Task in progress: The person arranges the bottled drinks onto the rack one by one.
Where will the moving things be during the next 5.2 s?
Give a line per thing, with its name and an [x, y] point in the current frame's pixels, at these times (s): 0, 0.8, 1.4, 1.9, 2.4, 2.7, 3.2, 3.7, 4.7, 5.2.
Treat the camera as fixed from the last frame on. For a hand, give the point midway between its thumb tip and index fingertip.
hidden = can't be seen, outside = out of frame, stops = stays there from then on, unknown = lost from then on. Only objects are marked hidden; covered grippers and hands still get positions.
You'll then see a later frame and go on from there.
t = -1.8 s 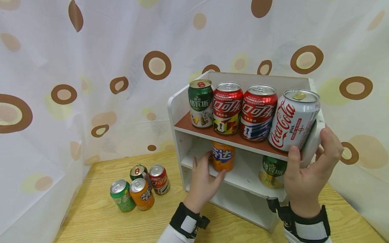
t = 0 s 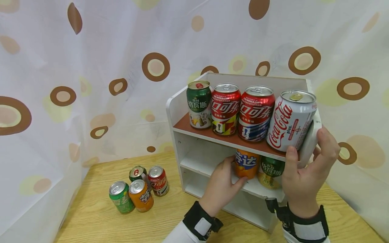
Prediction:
left hand: [244, 165] [231, 168] [182, 165] [154, 174] [151, 179] [152, 182] [151, 183] [152, 185] [155, 185] [157, 184]

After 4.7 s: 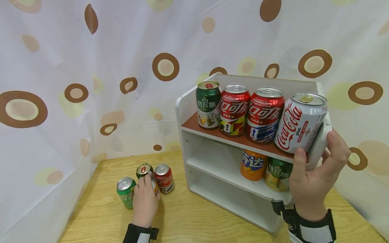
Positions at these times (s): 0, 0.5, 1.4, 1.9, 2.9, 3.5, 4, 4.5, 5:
orange Fanta can: [154, 190] [155, 190] [154, 191] [152, 193] [171, 176] [191, 168] [200, 162] [204, 158] [205, 157]
left hand: [161, 183] [163, 182] [160, 184] [159, 184] [178, 165] [199, 158] [207, 153] [211, 148] [213, 144]

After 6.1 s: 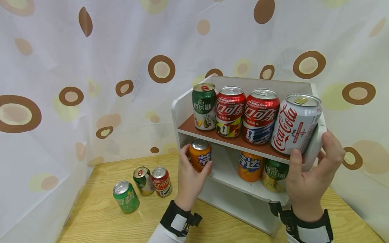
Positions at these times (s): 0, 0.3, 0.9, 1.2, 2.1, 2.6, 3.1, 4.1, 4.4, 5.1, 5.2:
orange Fanta can: [201, 157] [201, 155] [203, 153] [203, 153] [205, 154] [206, 154] [206, 154] [209, 155] stops

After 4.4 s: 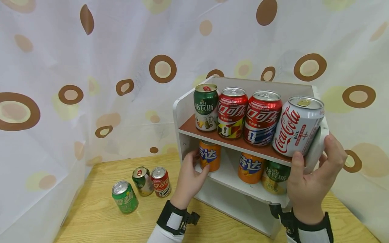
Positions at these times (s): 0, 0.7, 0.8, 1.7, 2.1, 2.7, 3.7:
orange Fanta can: [210, 156] [209, 156] [210, 156] [226, 160] stops
left hand: [209, 156] [209, 157] [209, 157] [224, 159] [226, 160] [215, 162] [139, 174]

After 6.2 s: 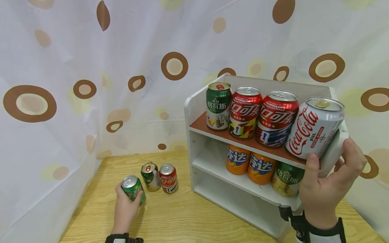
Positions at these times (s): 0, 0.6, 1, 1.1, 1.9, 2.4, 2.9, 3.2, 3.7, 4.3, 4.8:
green Sprite can: [133, 190] [132, 191] [130, 188] [130, 188] [157, 181] [181, 170] [199, 159] [202, 156] [205, 154] [209, 152] [211, 151]
left hand: [139, 184] [138, 184] [136, 182] [137, 181] [164, 174] [188, 163] [205, 153] [208, 150] [209, 147] [214, 144] [215, 143]

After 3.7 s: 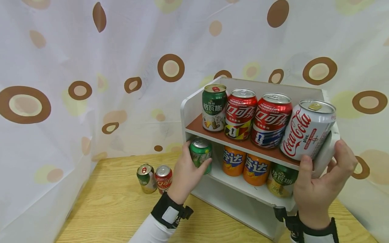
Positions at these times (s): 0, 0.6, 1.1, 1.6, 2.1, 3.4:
green Sprite can: [201, 155] [205, 153] [207, 152] [208, 152] [212, 153] [212, 153]
left hand: [205, 148] [210, 145] [211, 144] [209, 148] [213, 151] [177, 165]

